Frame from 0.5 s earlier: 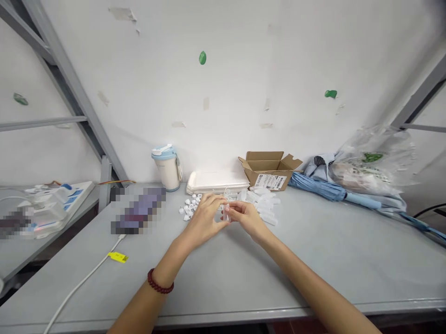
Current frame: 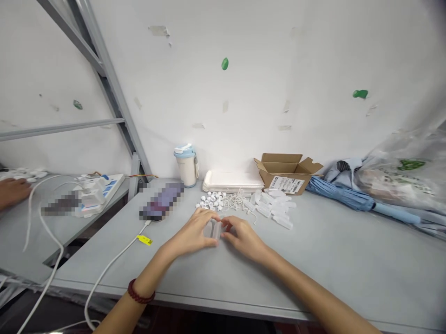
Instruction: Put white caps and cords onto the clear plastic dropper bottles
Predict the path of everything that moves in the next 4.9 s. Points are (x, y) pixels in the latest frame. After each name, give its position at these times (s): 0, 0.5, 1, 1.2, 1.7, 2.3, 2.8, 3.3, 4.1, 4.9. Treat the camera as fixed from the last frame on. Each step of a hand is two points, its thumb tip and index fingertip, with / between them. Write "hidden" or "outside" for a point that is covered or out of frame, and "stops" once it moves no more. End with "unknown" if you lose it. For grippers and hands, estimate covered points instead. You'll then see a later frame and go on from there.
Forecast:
clear plastic dropper bottle: hidden hidden hidden hidden hidden hidden (259, 199) (258, 200) (244, 209) (242, 207)
left hand: (217, 244)/(222, 224) (206, 249)/(210, 218) (209, 246)/(213, 220) (210, 243)/(214, 221) (210, 244)/(213, 222) (210, 231)/(208, 216) (236, 218)/(243, 216) (242, 215)/(247, 221) (238, 207)/(236, 209) (242, 205)/(237, 209)
right hand: (224, 235)/(218, 226) (212, 253)/(216, 224) (208, 250)/(213, 224) (211, 246)/(214, 224) (214, 248)/(216, 224) (226, 233)/(226, 219) (263, 206)/(261, 203) (265, 214)/(260, 212) (245, 213)/(241, 208) (242, 211)/(238, 201)

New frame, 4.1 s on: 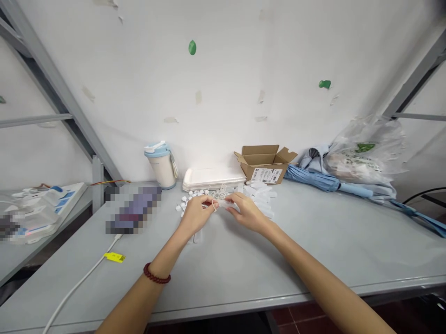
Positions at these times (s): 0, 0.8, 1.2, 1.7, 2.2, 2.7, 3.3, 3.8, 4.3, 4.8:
clear plastic dropper bottle: (227, 204) (224, 202) (223, 201) (213, 212) (207, 227) stops
small white dropper tip: (215, 202) (218, 200) (222, 192) (213, 203) hidden hidden hidden hidden hidden hidden
left hand: (220, 203)/(218, 206) (224, 200)/(220, 206) (221, 200)/(220, 197) (218, 225)/(218, 209) (210, 240)/(209, 222) (207, 246)/(208, 219) (203, 247)/(203, 220) (197, 253)/(198, 217) (201, 245)/(202, 217) (201, 245)/(201, 219)
right hand: (228, 208)/(224, 204) (225, 207)/(220, 197) (223, 202)/(220, 199) (213, 211)/(208, 212) (214, 227)/(209, 224) (212, 235)/(208, 222) (209, 247)/(205, 223) (209, 245)/(205, 220) (207, 245)/(206, 222) (205, 243)/(205, 220)

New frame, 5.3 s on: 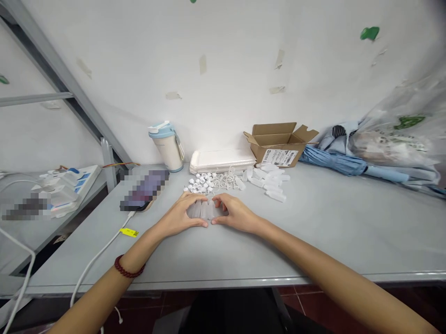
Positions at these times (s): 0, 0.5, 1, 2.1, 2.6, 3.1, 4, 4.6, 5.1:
clear plastic dropper bottle: hidden hidden (247, 178) (230, 182) (232, 181) (233, 180) (233, 183) (222, 204) (219, 205)
left hand: (209, 224)/(209, 199) (209, 222)/(210, 199) (223, 193)/(231, 191) (222, 181)/(228, 176) (226, 182)/(231, 170) (232, 188)/(237, 168) (233, 190)/(239, 176) (226, 214)/(227, 195) (224, 218)/(225, 195)
right hand: (213, 223)/(211, 201) (212, 224)/(211, 201) (244, 181)/(241, 181) (231, 186)/(229, 185) (233, 185)/(232, 183) (234, 184)/(232, 172) (232, 184)/(232, 179) (227, 203)/(227, 208) (226, 208)/(224, 210)

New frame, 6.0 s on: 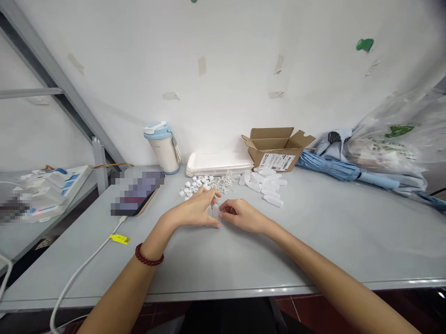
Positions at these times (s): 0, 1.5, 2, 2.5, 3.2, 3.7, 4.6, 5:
clear plastic dropper bottle: hidden (243, 180) (243, 180) (244, 181) (246, 181) (234, 190) stops
small white dropper tip: hidden hidden hidden (211, 180) (221, 185) (221, 185) (225, 190) (229, 183)
left hand: (221, 226)/(222, 200) (212, 191)/(217, 191) (212, 186)/(213, 192) (211, 181)/(214, 185) (221, 184)/(226, 189) (220, 181)/(225, 186) (224, 189)/(229, 198) (227, 190)/(232, 184)
right hand: (222, 215)/(221, 217) (250, 182)/(243, 176) (252, 181)/(244, 173) (251, 181)/(243, 176) (241, 182)/(239, 178) (231, 195)/(233, 192) (232, 193)/(228, 180) (231, 191)/(224, 186)

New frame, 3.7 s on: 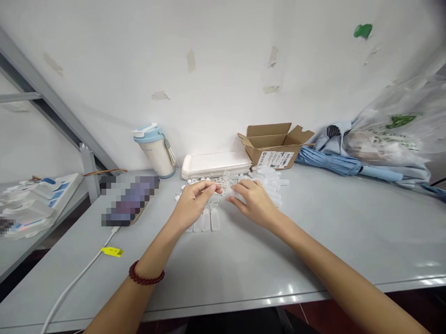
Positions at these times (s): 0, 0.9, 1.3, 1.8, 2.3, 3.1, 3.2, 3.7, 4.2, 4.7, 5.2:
clear plastic dropper bottle: (232, 192) (228, 191) (229, 192) (233, 194) (225, 210) (225, 216) (225, 217) (221, 216) stops
small white dropper tip: (217, 188) (222, 193) (226, 185) (230, 183) hidden hidden hidden hidden hidden hidden hidden
left hand: (216, 184)/(222, 189) (221, 192)/(226, 201) (224, 193)/(229, 186) (231, 203)/(232, 183) (224, 219)/(228, 201) (219, 231)/(222, 202) (217, 230)/(222, 202) (221, 229)/(222, 201) (223, 227)/(224, 205) (222, 227)/(223, 201) (223, 230)/(225, 200)
right hand: (229, 197)/(231, 193) (230, 195)/(225, 182) (228, 194)/(221, 189) (231, 188)/(227, 192) (227, 206)/(228, 209) (228, 237)/(223, 209) (227, 236)/(223, 210) (219, 231)/(224, 214) stops

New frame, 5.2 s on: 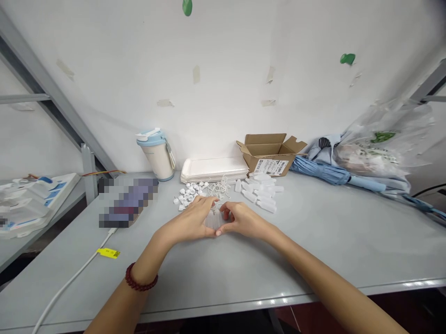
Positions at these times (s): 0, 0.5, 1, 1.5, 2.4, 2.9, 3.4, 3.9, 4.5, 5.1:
clear plastic dropper bottle: hidden (239, 186) (239, 186) (241, 187) (225, 201) (223, 197) (225, 198) (226, 198) (230, 194) (227, 193)
small white dropper tip: hidden hidden hidden hidden (214, 191) (220, 189) (222, 190) (224, 190) hidden hidden
left hand: (220, 234)/(222, 205) (225, 200)/(226, 208) (214, 189)/(218, 187) (207, 183)/(211, 176) (214, 193)/(215, 188) (218, 197)/(223, 190) (219, 195)/(224, 190) (221, 200)/(229, 189) (228, 209)/(236, 194) (226, 205)/(231, 189)
right hand: (215, 236)/(221, 216) (245, 191)/(240, 192) (244, 193)/(235, 188) (244, 189)/(238, 187) (224, 204)/(225, 206) (228, 203)/(225, 199) (229, 203)/(223, 192) (227, 204)/(221, 191) (229, 200)/(224, 187) (229, 198)/(229, 192)

